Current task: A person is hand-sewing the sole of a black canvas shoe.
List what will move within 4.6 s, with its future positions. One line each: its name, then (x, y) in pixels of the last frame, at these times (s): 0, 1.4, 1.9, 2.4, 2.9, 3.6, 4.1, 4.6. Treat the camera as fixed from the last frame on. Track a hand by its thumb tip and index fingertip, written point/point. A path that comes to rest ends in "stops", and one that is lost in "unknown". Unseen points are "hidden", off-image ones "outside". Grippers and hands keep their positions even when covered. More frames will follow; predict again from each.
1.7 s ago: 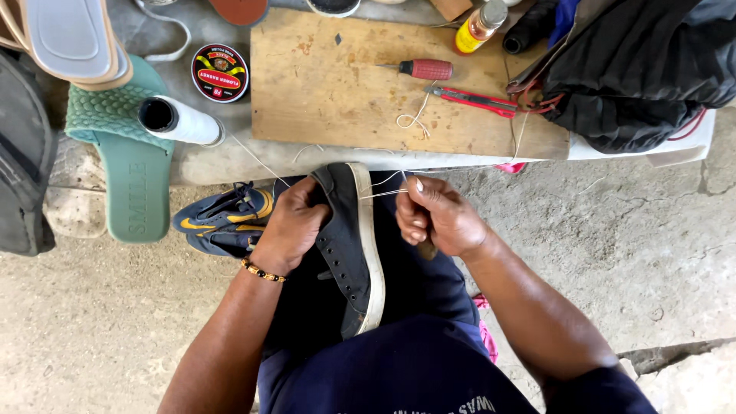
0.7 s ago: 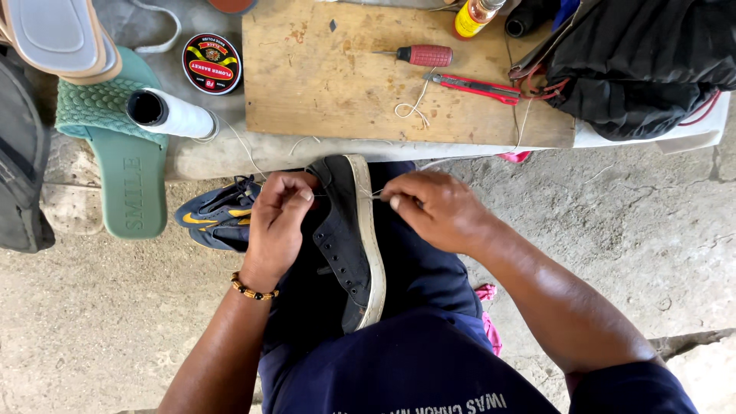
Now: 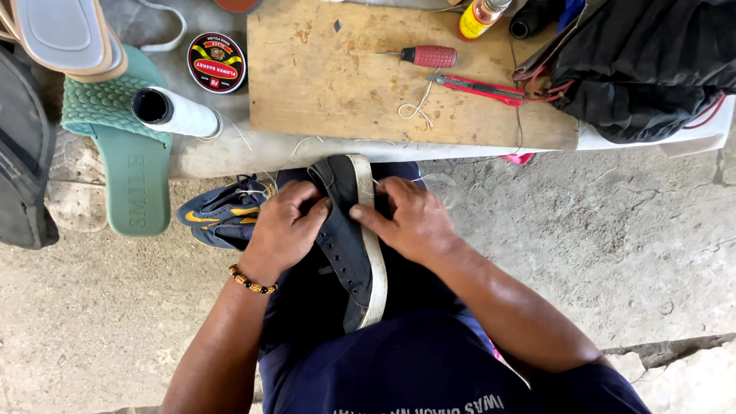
white sewing thread: (377, 183) (395, 181) (395, 181) (395, 181) (395, 181) (398, 175) (259, 157) (395, 176)
left hand: (327, 200)/(323, 206) (342, 217)/(348, 204) (344, 218)/(350, 206) (344, 217)/(348, 206) (345, 221)/(349, 209) (327, 207)/(330, 197) (326, 201)/(336, 191) (331, 196)/(338, 189)
right hand: (355, 212)/(376, 191) (408, 221)/(384, 198) (410, 218)/(381, 198) (412, 219)/(384, 200) (411, 210)/(373, 198) (394, 206)/(375, 191) (376, 205)/(384, 198) (364, 221)/(394, 206)

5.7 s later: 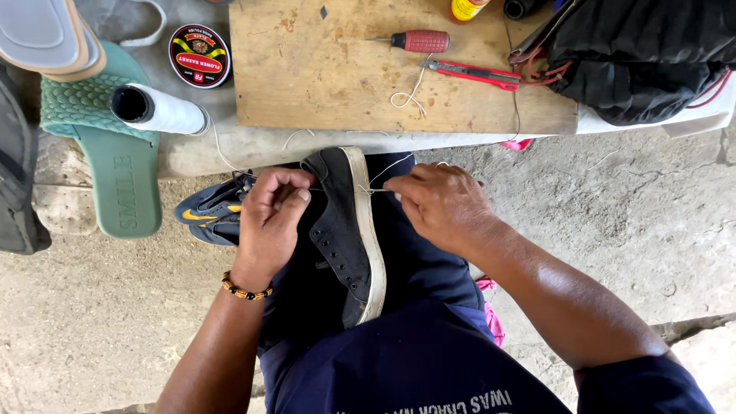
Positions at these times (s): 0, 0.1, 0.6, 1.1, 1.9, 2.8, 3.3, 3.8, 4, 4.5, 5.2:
wooden-handled stitching awl: (397, 192) (397, 198) (480, 229) (388, 197) (398, 212) (399, 212) (396, 206) (396, 208) (395, 206) (387, 198) (389, 199)
white sewing thread: (379, 178) (385, 179) (408, 166) (415, 173) (391, 171) (391, 171) (391, 171) (391, 171) (391, 171) (391, 171) (309, 199)
left hand: (303, 192)/(305, 182) (312, 196)/(314, 187) (317, 195)/(326, 191) (306, 177)/(288, 193) (350, 216)/(348, 203) (342, 220)/(348, 206) (341, 218)/(347, 203) (342, 218)/(347, 203) (343, 219)/(348, 204) (346, 222)/(350, 208) (289, 211)/(291, 204)
right hand: (399, 193)/(389, 187) (393, 196)/(386, 190) (473, 181)/(452, 190) (354, 207)/(389, 211) (409, 224)/(388, 196) (407, 221)/(382, 198) (413, 218)/(382, 197) (410, 218)/(382, 197) (411, 216)/(380, 198) (407, 213)/(370, 197) (397, 209)/(378, 195)

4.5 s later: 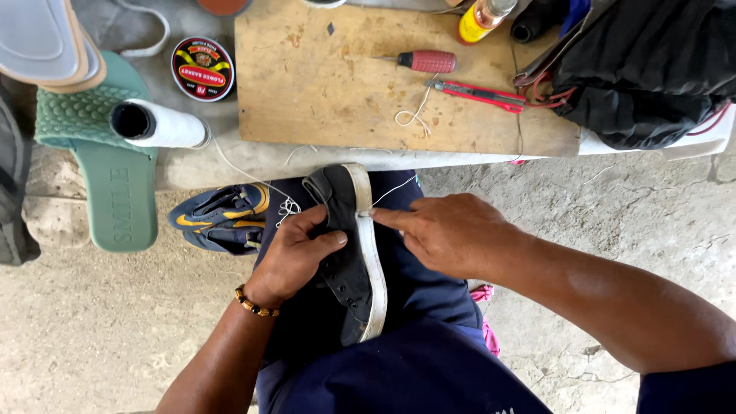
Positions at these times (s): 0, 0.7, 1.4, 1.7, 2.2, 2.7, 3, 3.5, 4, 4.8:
wooden-handled stitching awl: (389, 217) (390, 218) (388, 218) (396, 215) (418, 260) (399, 213) (452, 251) (399, 221) (392, 214) (430, 246)
white sewing thread: (393, 189) (309, 218) (396, 188) (395, 186) (303, 210) (310, 213) (403, 209) (396, 186) (399, 185) (390, 188)
left hand: (345, 239)/(350, 224) (288, 228)/(290, 221) (320, 230)/(337, 214) (329, 212)/(333, 203) (270, 208)/(273, 196) (286, 209)/(287, 187) (313, 213)/(323, 204) (325, 212)/(324, 215) (300, 195)/(281, 208) (357, 249)/(346, 232)
right hand: (409, 233)/(371, 215) (398, 229)/(379, 213) (369, 219)/(396, 221) (361, 241)/(393, 228) (392, 235)/(378, 233) (396, 211)/(382, 207) (447, 220)/(431, 207) (375, 228)/(374, 189) (360, 232)/(392, 232) (443, 263)/(430, 252)

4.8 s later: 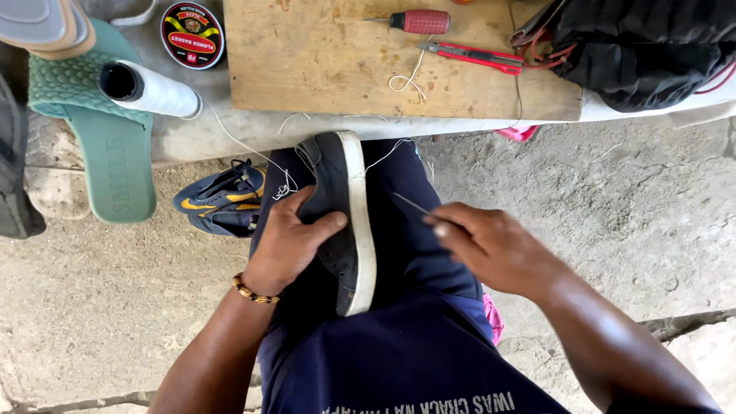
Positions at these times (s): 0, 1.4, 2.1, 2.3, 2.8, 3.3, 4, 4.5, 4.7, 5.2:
wooden-handled stitching awl: (425, 213) (382, 192) (383, 193) (384, 192) (381, 194) (386, 194) (394, 204) (391, 191) (399, 185) (576, 216)
white sewing thread: (385, 155) (385, 155) (296, 193) (280, 192) (299, 191) (387, 153) (302, 180) (301, 186) (372, 180) (436, 154)
left hand: (352, 218)/(341, 201) (350, 218)/(346, 194) (267, 200)/(272, 194) (266, 195)/(283, 197) (279, 197)/(281, 193) (327, 203)/(335, 194) (283, 176)/(285, 158) (278, 179)/(281, 159) (290, 180)/(297, 167) (315, 189)/(307, 203)
right hand: (438, 229)/(426, 219) (406, 202)/(369, 188) (388, 204)/(371, 188) (384, 201)/(380, 191) (370, 197)/(374, 190) (365, 196)/(383, 191) (386, 203)/(375, 209) (383, 191)/(370, 184) (395, 189)/(387, 184) (692, 145)/(708, 84)

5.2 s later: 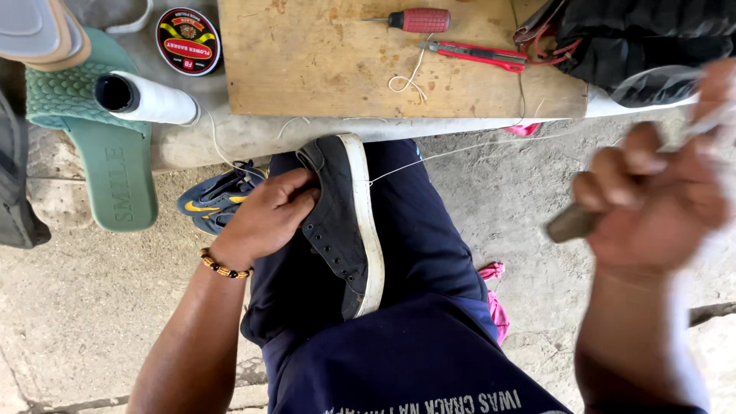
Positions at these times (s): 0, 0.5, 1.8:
wooden-handled stitching awl: (581, 219) (380, 200) (394, 212)
white sewing thread: (437, 156) (410, 174) (393, 170)
left hand: (315, 194)/(308, 208) (301, 177)/(281, 189) (344, 224)/(345, 208)
right hand: (701, 144)/(718, 81) (363, 204)/(384, 211) (406, 221)/(380, 200)

